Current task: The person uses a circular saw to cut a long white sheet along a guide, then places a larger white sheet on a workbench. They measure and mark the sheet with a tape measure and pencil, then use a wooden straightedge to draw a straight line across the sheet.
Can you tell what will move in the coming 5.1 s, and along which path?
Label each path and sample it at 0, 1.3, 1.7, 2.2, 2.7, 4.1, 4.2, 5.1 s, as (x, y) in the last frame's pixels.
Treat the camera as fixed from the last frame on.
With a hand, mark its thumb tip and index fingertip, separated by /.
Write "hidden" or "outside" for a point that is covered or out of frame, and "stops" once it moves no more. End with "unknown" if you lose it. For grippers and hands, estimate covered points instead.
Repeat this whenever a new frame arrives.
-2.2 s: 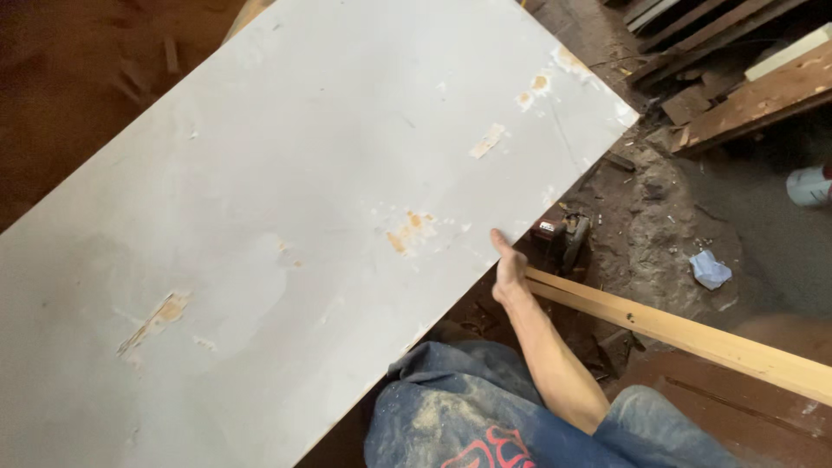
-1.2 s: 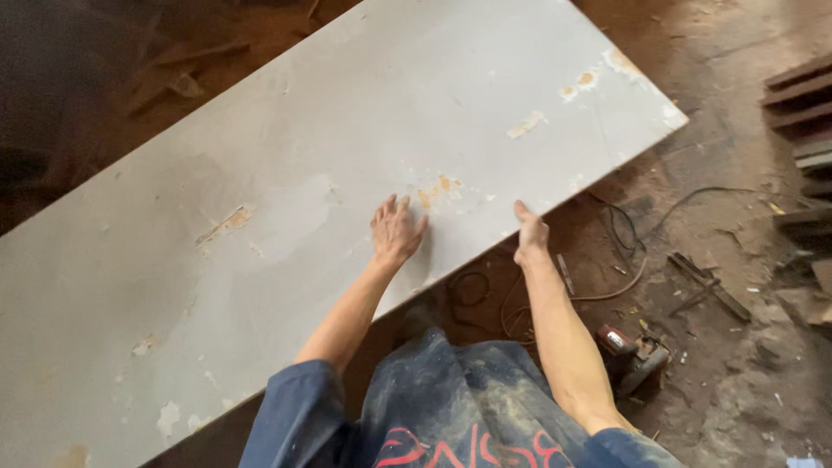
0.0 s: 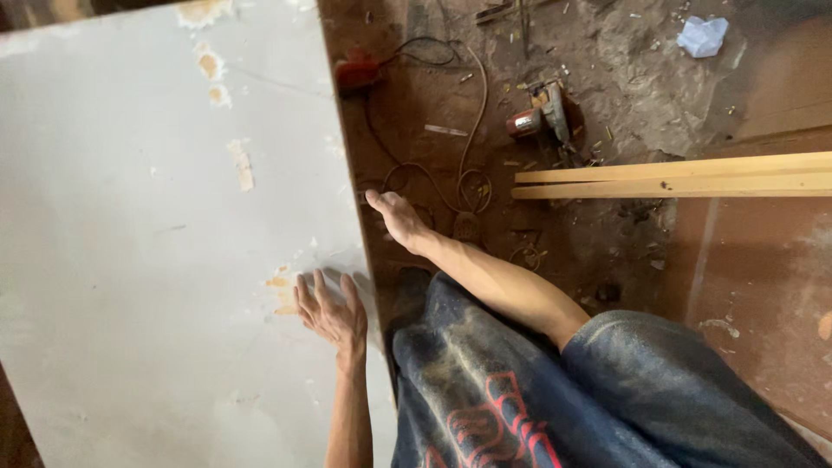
large white panel: (130, 377) (207, 371) stops
left hand: (347, 279)/(318, 272) (400, 63)/(381, 45) (395, 140)/(387, 154) (522, 149)/(510, 147) (544, 219)/(541, 206) (562, 333)/(565, 320) (562, 340)/(563, 327) (482, 285)/(488, 276)
right hand: (369, 192)/(376, 210) (555, 52)/(568, 49) outside (357, 72)/(373, 67) (438, 214)/(433, 214) outside/(488, 462) outside/(500, 467) (538, 397)/(532, 395)

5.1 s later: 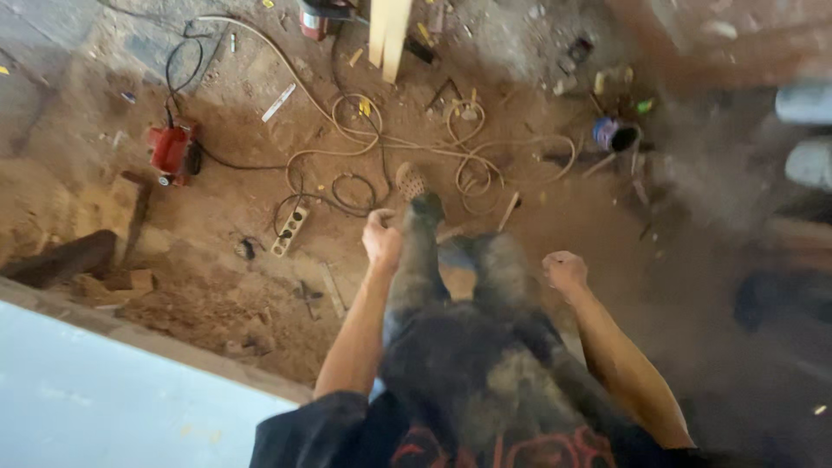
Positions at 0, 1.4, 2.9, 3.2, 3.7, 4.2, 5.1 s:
large white panel: (104, 409) (104, 409) (104, 409) (104, 409) (104, 409) (104, 409) outside
black pencil: hidden (435, 141) (466, 229) (449, 257) (343, 234) (200, 224) outside
left hand: (390, 228)/(391, 213) (427, 170)/(418, 173) (424, 213)/(421, 208) (400, 251)/(392, 244) (312, 227)/(302, 217) (171, 227)/(171, 223) (32, 283)/(90, 239)
right hand: (546, 256)/(543, 257) (437, 134)/(435, 128) (499, 241)/(501, 252) (471, 266)/(471, 264) (354, 240)/(361, 247) (193, 224)/(205, 235) outside

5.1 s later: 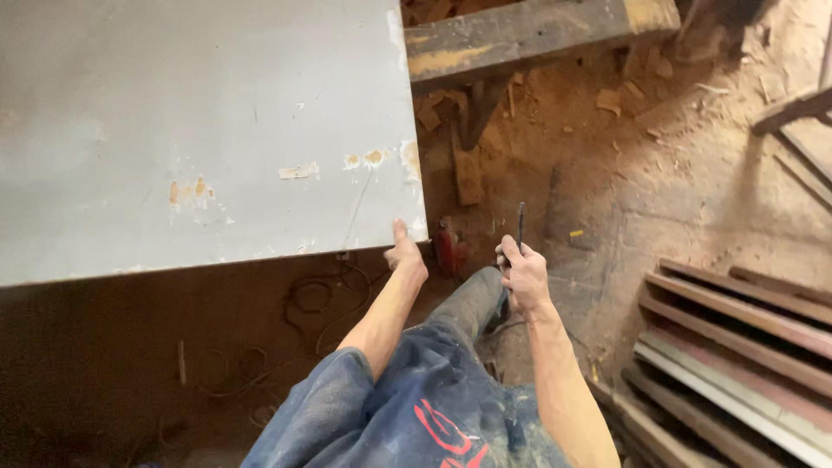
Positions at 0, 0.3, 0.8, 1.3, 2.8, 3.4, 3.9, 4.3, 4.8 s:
large white panel: (117, 110) (187, 184) (102, 141) (172, 117) (449, 104) (418, 38) (369, 98) (383, 49) (383, 49)
black pencil: (520, 231) (520, 138) (397, 120) (482, 98) (622, 58) (611, 8) (611, 56) (634, 102) (632, 79)
left hand: (399, 216)/(397, 251) (390, 221)/(389, 275) (360, 224)/(376, 259) (453, 206)/(456, 236) (606, 146)/(600, 181) (593, 110)/(593, 141) (591, 145)/(551, 178) (632, 141)/(589, 116) (611, 137)/(586, 125)
right hand: (507, 238)/(501, 250) (507, 148)/(514, 161) (380, 147)/(394, 145) (467, 128)/(469, 124) (613, 81)/(613, 81) (595, 43)/(607, 39) (614, 64)/(615, 68) (632, 119)/(646, 121) (631, 96)/(642, 98)

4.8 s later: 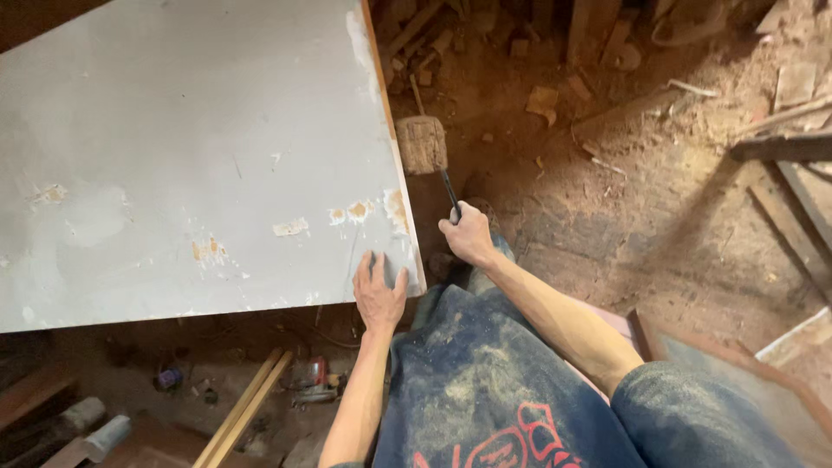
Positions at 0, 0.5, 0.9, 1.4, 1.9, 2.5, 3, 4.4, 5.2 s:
black pencil: (451, 196) (367, 252) (356, 367) (348, 449) (318, 453) (237, 365) (265, 279) hidden hidden
tape measure with yellow blade: hidden hidden (277, 208) (277, 208) (277, 208) (277, 208) (277, 208) (306, 262) (181, 324)
left hand: (402, 273)/(380, 256) (367, 315)/(363, 307) (342, 387)/(345, 376) (352, 460)/(354, 456) (325, 463)/(328, 464) (242, 377)/(242, 365) (248, 323)/(256, 314) (303, 282)/(315, 279) (171, 318)/(189, 313)
right hand: (442, 221)/(456, 224) (376, 277)/(394, 266) (372, 377)/(379, 358) (342, 457)/(341, 448) (303, 456)/(307, 447) (244, 373)/(247, 364) (259, 290)/(273, 278) (296, 253)/(312, 255) (174, 347)/(159, 327)

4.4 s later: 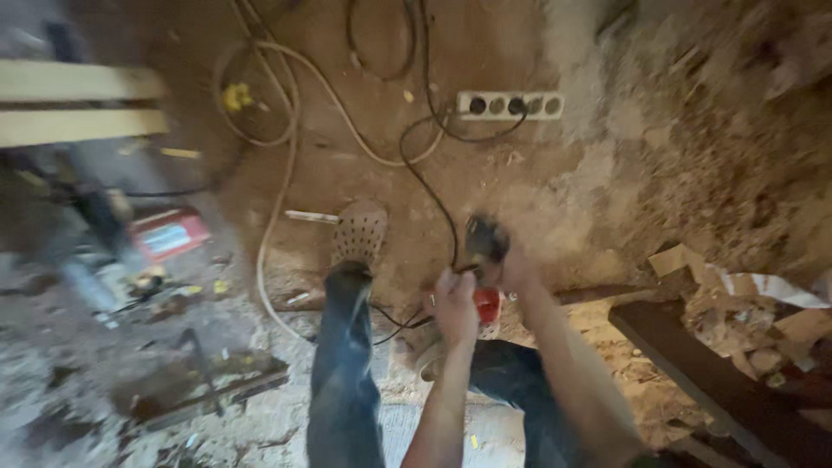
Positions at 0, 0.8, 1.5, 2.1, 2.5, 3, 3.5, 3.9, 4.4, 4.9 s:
tape measure with yellow blade: (485, 242) outside outside outside outside outside outside outside outside outside
left hand: (467, 270)/(451, 263) outside unknown
right hand: (502, 217)/(478, 225) outside outside outside outside outside outside outside outside outside

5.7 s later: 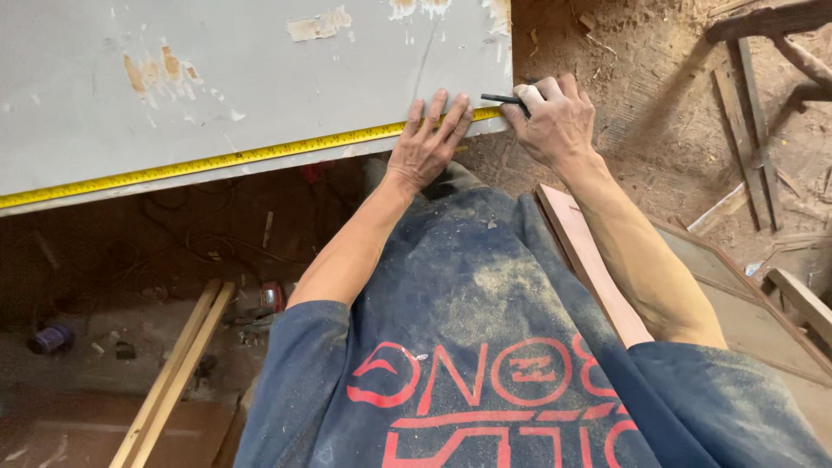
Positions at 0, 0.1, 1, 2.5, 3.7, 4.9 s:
black pencil: (504, 100) (507, 98) (527, 123) (528, 116) (574, 93) (517, 29)
tape measure with yellow blade: (528, 108) (529, 105) (516, 107) (512, 109) (527, 116) (504, 61)
left hand: (453, 136)/(468, 106) (462, 142)/(471, 106) (449, 130)/(469, 101) (444, 130)/(470, 102) (444, 129)/(468, 99) (151, 107)/(167, 126)
right hand: (503, 108)/(521, 92) (507, 105)/(520, 91) (508, 124)/(511, 115) (506, 116)/(508, 113) (536, 79)/(535, 80) (490, 47)/(484, 34)

